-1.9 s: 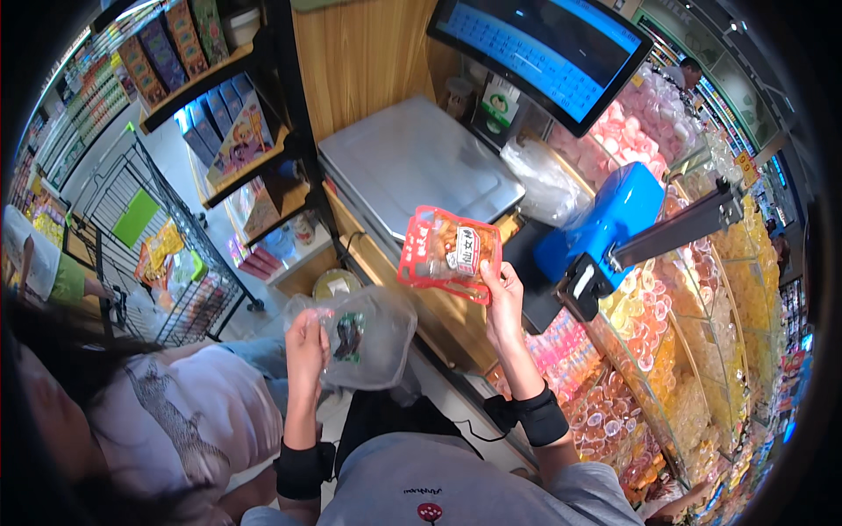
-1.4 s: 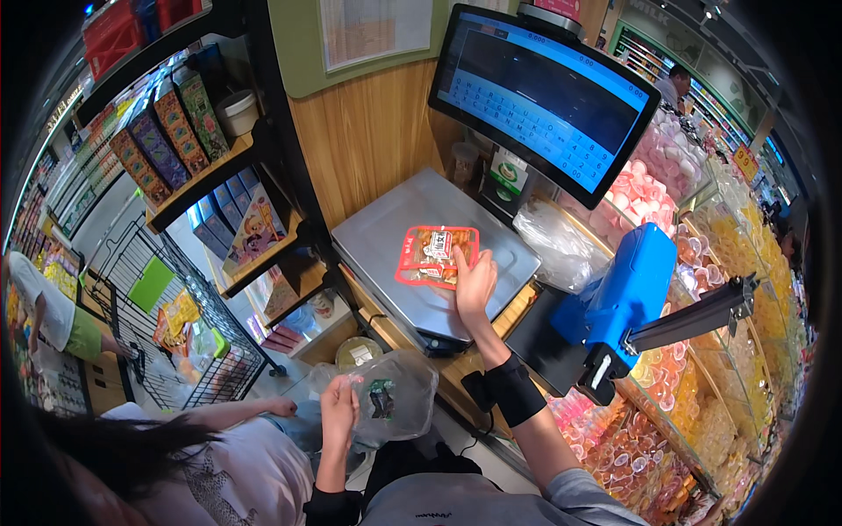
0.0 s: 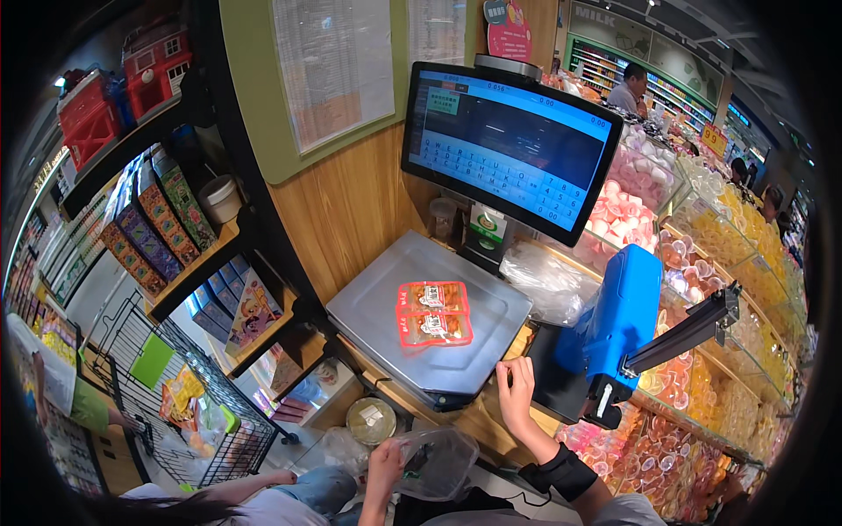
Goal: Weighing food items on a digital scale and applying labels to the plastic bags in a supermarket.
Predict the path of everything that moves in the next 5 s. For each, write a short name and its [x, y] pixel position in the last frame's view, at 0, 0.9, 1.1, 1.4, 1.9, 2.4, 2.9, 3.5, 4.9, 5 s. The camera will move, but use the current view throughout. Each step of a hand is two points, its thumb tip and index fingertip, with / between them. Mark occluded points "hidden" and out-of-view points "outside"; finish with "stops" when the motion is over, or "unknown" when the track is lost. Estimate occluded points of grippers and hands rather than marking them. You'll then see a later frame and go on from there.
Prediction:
red snack packets: [434, 314] [420, 335] [406, 358] [400, 368] [443, 379] [487, 440] [460, 468] [470, 495] [472, 481] [472, 481]
clear plastic bag with green snacks: [432, 463] [440, 456] [438, 435] [408, 452] [363, 454] [441, 458] [416, 481] [434, 491] [430, 480] [429, 482]
left hand: [396, 443]/[410, 447] [415, 410]/[412, 404] [406, 389]/[406, 386] [405, 379]/[406, 379] [428, 445]/[430, 407] [439, 471]/[408, 473] [436, 469]/[437, 475] [440, 478]/[447, 475] [378, 443]/[371, 448] [376, 447]/[373, 449]
right hand: [499, 366]/[504, 370] [427, 355]/[432, 318] [419, 380]/[420, 347] [424, 377]/[420, 356] [430, 425]/[454, 383] [480, 477]/[481, 464] [466, 485]/[471, 471] [484, 504]/[478, 492] [480, 493]/[479, 486] [480, 494]/[478, 486]

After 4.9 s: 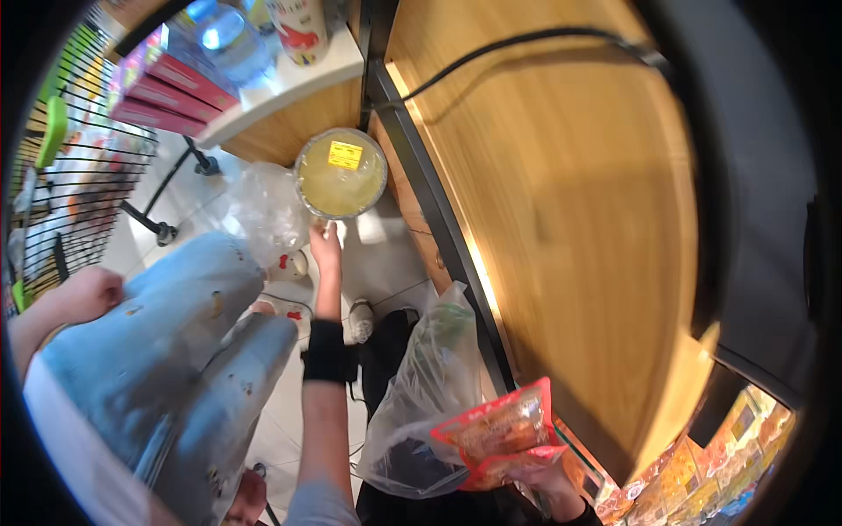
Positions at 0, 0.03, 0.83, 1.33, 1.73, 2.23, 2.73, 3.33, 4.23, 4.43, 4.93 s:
clear plastic bag with green snacks: [424, 401] [424, 410] hidden hidden hidden hidden hidden outside hidden hidden hidden

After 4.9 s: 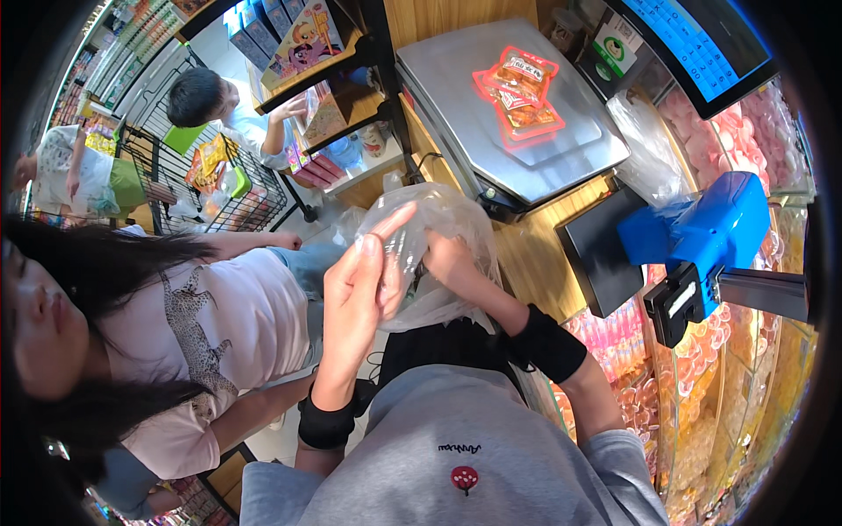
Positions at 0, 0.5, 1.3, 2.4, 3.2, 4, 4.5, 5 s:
red snack packets: [518, 96] [518, 96] [518, 96] [518, 96] [513, 94] [569, 245] [561, 266] [548, 269]
clear plastic bag with green snacks: [432, 260] [415, 282] [438, 299] [408, 253] [426, 221] [439, 196] [424, 195] [424, 222]
green chicken-foot snack packet: hidden [490, 210] [410, 216] [442, 178] [421, 139] [494, 92] [505, 90] [505, 90]
left hand: [368, 234]/[404, 213] [366, 235]/[355, 225] [396, 231]/[397, 225] [413, 213]/[417, 206] [398, 170]/[401, 163] [480, 96]/[474, 92] [452, 100]/[447, 96] [443, 133]/[442, 134]
right hand: [420, 252]/[423, 245] [516, 232]/[510, 228] [518, 222]/[511, 211] [478, 129]/[474, 138] [509, 98]/[524, 105] [569, 273]/[582, 262] [564, 294]/[573, 281] [553, 295]/[566, 277]

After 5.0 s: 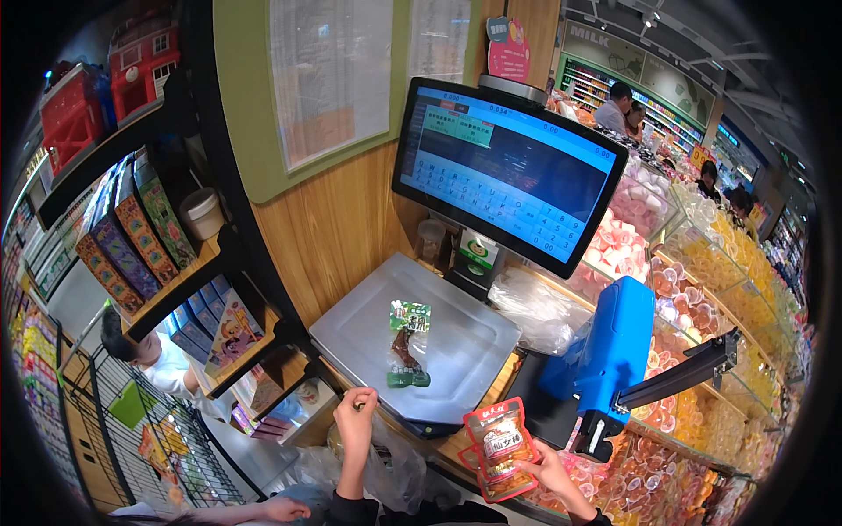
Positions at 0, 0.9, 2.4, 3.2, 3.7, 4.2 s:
clear plastic bag with green snacks: [388, 467] [399, 477] [393, 478] [364, 466] [360, 475] [359, 465]
left hand: [373, 395]/[372, 395] [388, 441]/[372, 438] [369, 457]/[369, 462] [324, 438]/[332, 448] [339, 463]/[330, 452] [299, 452]/[299, 447]
right hand: [514, 465]/[517, 446] [509, 466]/[511, 454] [426, 473]/[421, 464] [387, 463]/[388, 446] [365, 477]/[368, 474] [385, 452]/[383, 469]

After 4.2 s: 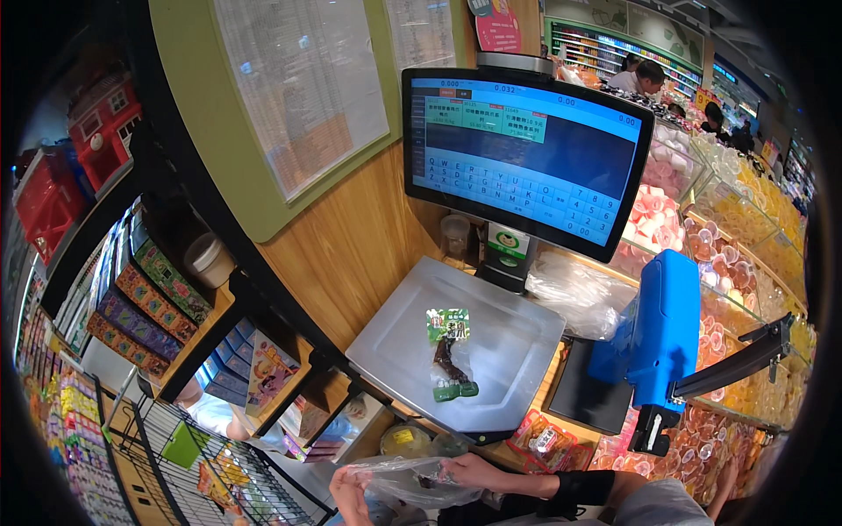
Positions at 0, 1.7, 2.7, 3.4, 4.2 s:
clear plastic bag with green snacks: [414, 479] [398, 452] [395, 461] [404, 459] [416, 446]
left hand: [353, 473]/[353, 468] [321, 449]/[333, 456] [324, 444]/[346, 448] [324, 440]/[347, 445] [381, 414]/[357, 404]
right hand: [440, 463]/[439, 479] [418, 184]/[429, 168] [426, 158]/[439, 139] [435, 237]/[444, 228] [494, 311]/[496, 307]

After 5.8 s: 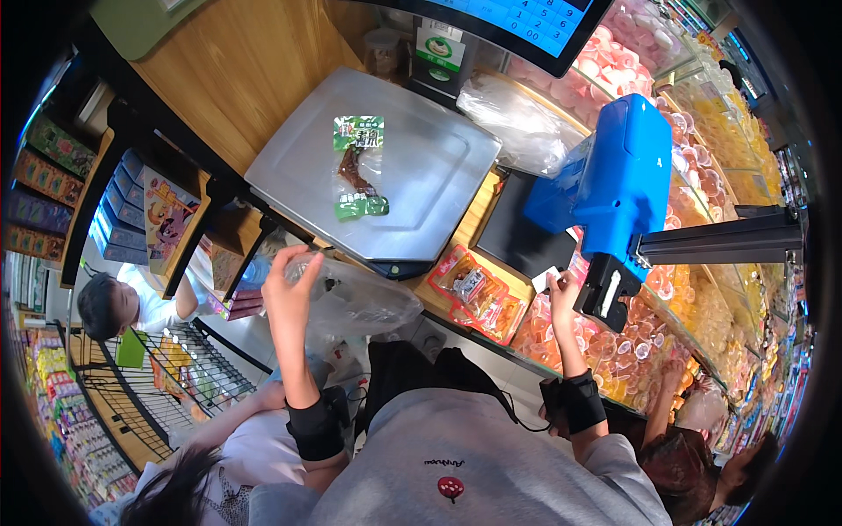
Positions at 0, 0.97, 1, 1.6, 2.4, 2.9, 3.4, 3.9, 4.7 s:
clear plastic bag with green snacks: [358, 300] [358, 348] [361, 348] [327, 211] [378, 126] stops
left hand: [314, 257]/[307, 254] [299, 303]/[292, 304] [296, 308]/[288, 308] [58, 156]/[68, 138] [322, 33]/[295, 34] [308, 219]/[303, 218] [302, 221]/[298, 223] [272, 152]/[270, 155] outside
right hand: [550, 275]/[554, 284] [580, 268]/[582, 264] [578, 269]/[581, 264] [358, 186]/[374, 165] [388, 189]/[400, 164] [432, 245]/[434, 239] [445, 249]/[444, 246] [448, 251]/[451, 252] [483, 255]/[487, 259]

